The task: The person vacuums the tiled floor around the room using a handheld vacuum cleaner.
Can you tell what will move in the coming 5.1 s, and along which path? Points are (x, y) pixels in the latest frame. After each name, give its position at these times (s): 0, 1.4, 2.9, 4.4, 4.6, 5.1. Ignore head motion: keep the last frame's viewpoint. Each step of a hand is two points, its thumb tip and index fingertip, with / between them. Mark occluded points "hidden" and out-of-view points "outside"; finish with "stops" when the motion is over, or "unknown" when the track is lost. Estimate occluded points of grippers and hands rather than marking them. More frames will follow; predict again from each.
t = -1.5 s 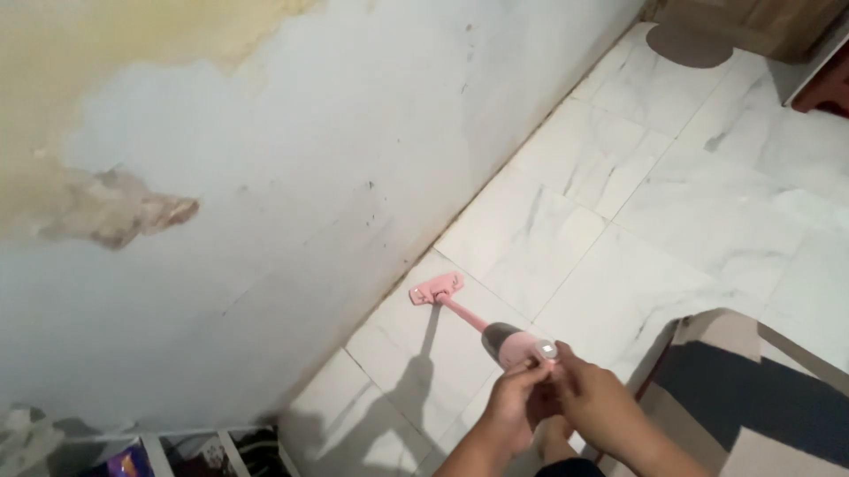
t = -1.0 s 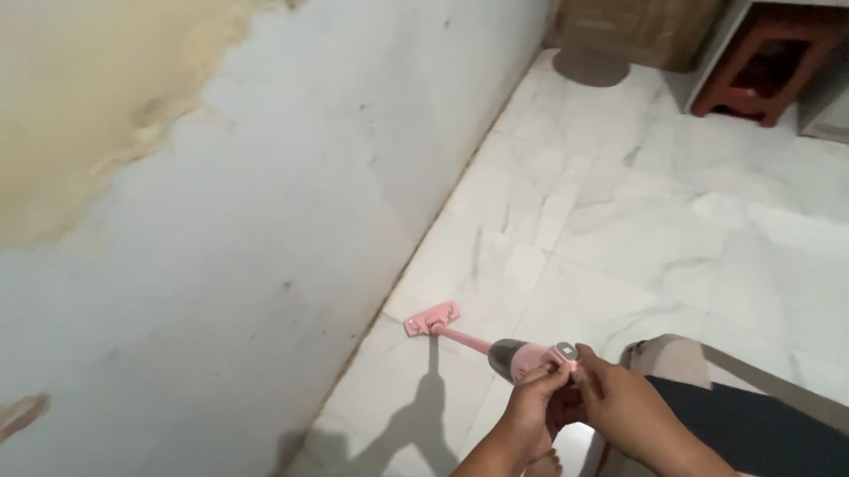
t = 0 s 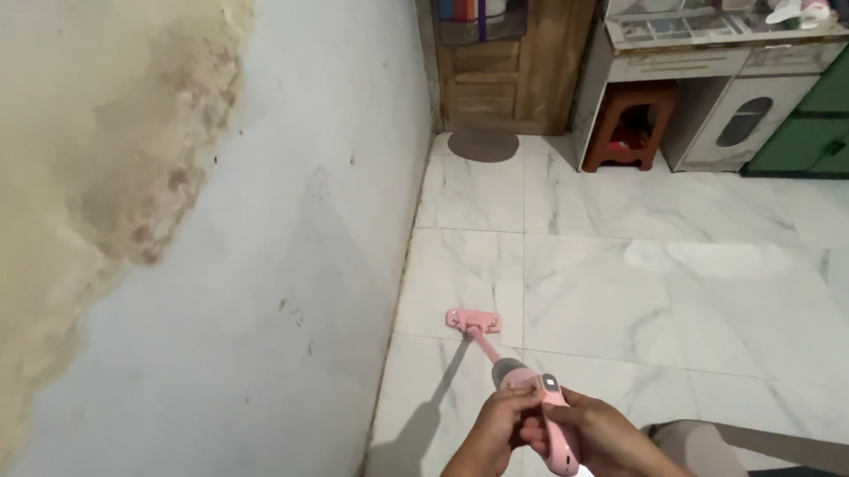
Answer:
pink stick vacuum cleaner: (511, 374) (452, 50) (467, 100) (546, 30) (583, 26) (696, 3)
left hand: (534, 390)/(546, 400) (471, 55)/(470, 63) (490, 102)/(492, 115) (547, 48)/(535, 51) (584, 46)/(568, 47) (694, 16)/(680, 18)
right hand: (549, 401)/(529, 397) (473, 50)/(463, 61) (496, 104)/(498, 120) (542, 21)/(546, 35) (581, 15)/(583, 29) (695, 1)/(699, 17)

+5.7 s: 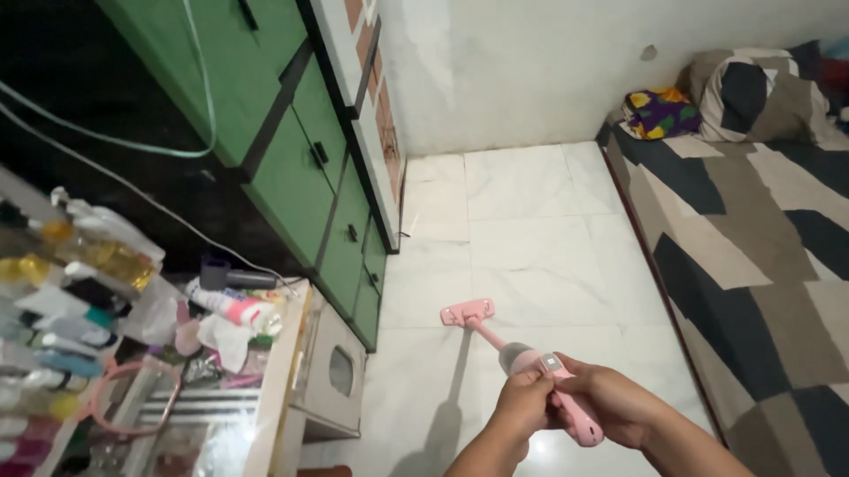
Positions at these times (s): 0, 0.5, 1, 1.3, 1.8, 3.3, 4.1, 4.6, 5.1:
pink stick vacuum cleaner: (516, 358) (486, 230) (503, 172) (496, 138) (481, 100) (591, 159) (587, 102) (604, 99) (669, 189)
left hand: (548, 369)/(558, 386) (502, 247)/(509, 255) (518, 185)/(525, 192) (514, 150)/(520, 155) (491, 115)/(494, 122) (627, 165)/(634, 181) (526, 101)/(529, 112) (487, 75)/(487, 87) (500, 115)/(497, 128)
right hand: (557, 373)/(534, 367) (504, 237)/(489, 233) (523, 175)/(509, 176) (517, 138)/(504, 142) (489, 103)/(483, 102) (632, 163)/(636, 168) (612, 97)/(614, 107) (633, 96)/(634, 105) (752, 185)/(753, 195)

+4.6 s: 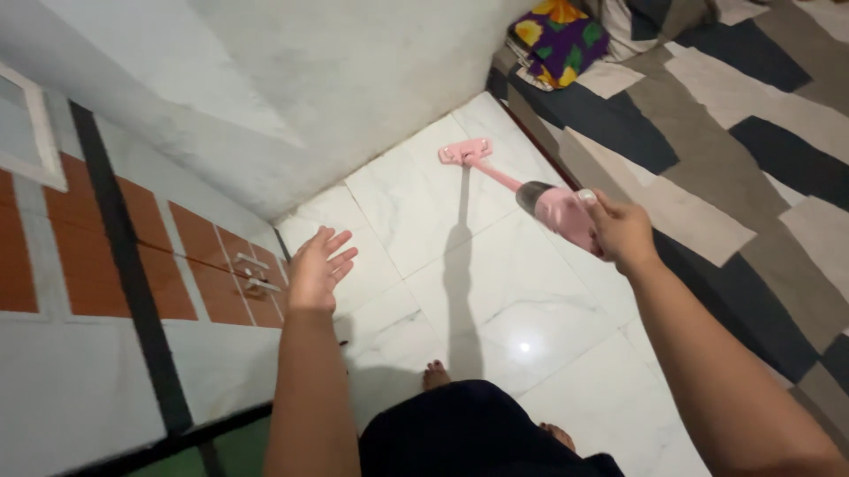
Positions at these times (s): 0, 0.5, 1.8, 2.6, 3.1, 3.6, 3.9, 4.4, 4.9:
pink stick vacuum cleaner: (536, 199) (699, 355) (556, 128) (601, 103) (629, 89) (742, 117) (826, 176) (680, 115) (669, 171)
left hand: (323, 231)/(333, 231) (382, 302)/(385, 301) (414, 208)/(415, 214) (464, 134)/(461, 146) (521, 161)/(516, 170) (567, 170)/(558, 175) (584, 174)/(577, 179) (562, 250)/(555, 252) (522, 309)/(515, 300)
right hand: (588, 199)/(587, 200) outside/(847, 364) (611, 115)/(607, 113) unknown

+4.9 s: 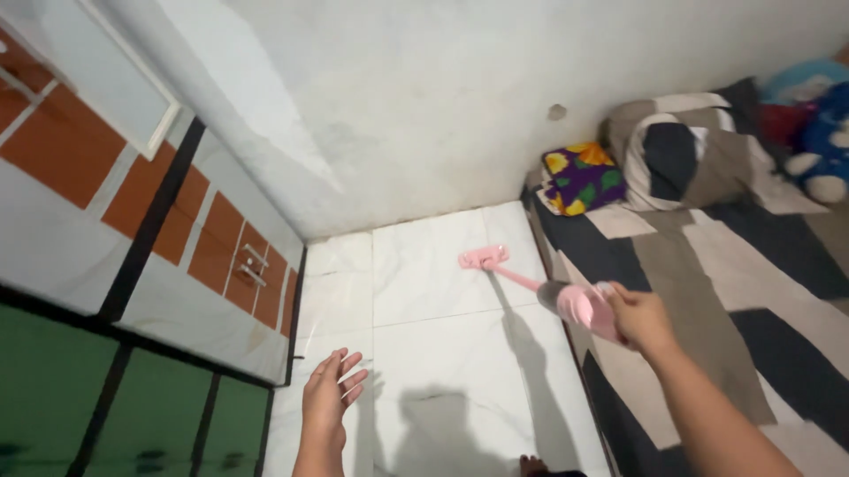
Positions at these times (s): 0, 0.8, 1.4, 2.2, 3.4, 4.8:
pink stick vacuum cleaner: (554, 297) (579, 443) (502, 254) outside (532, 302) hidden
left hand: (333, 356)/(346, 351) (309, 392)/(323, 389) (292, 396)/(307, 390) (258, 415)/(276, 409) (249, 437)/(265, 429) (264, 431)/(282, 426)
right hand: (608, 292)/(611, 290) outside/(660, 469) (535, 247)/(542, 249) outside (575, 302)/(579, 276) unknown

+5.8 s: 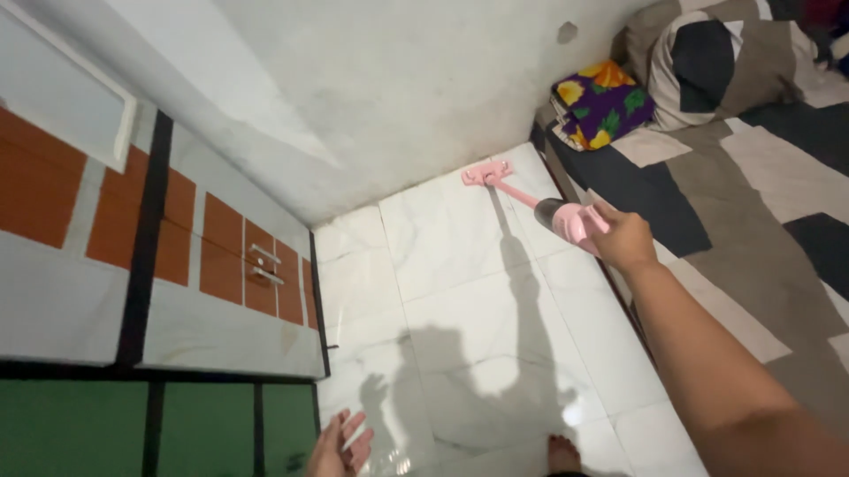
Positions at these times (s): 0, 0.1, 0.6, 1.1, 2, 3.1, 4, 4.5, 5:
pink stick vacuum cleaner: (552, 213) (553, 226) (616, 451) outside (480, 247) outside (392, 330) (445, 410) outside
left hand: (332, 418)/(346, 415) (328, 413)/(343, 408) (310, 399)/(328, 393) (263, 462)/(281, 453) outside outside outside outside outside
right hand: (586, 227)/(599, 205) (597, 239)/(609, 216) outside outside (502, 247)/(529, 258) outside (441, 355)/(452, 344) unknown

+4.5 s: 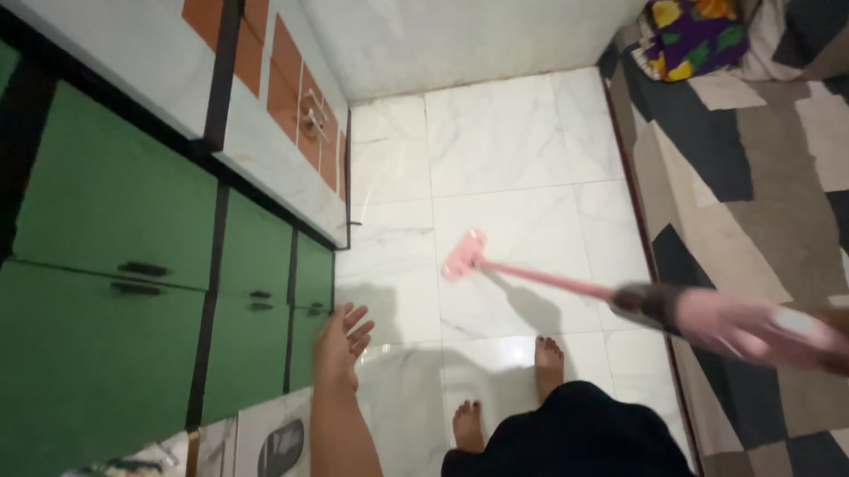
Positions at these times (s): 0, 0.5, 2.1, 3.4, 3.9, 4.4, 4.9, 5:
pink stick vacuum cleaner: (543, 226) (595, 308) outside outside outside outside outside outside
left hand: (341, 308)/(351, 305) (340, 305)/(353, 302) outside outside outside outside outside outside

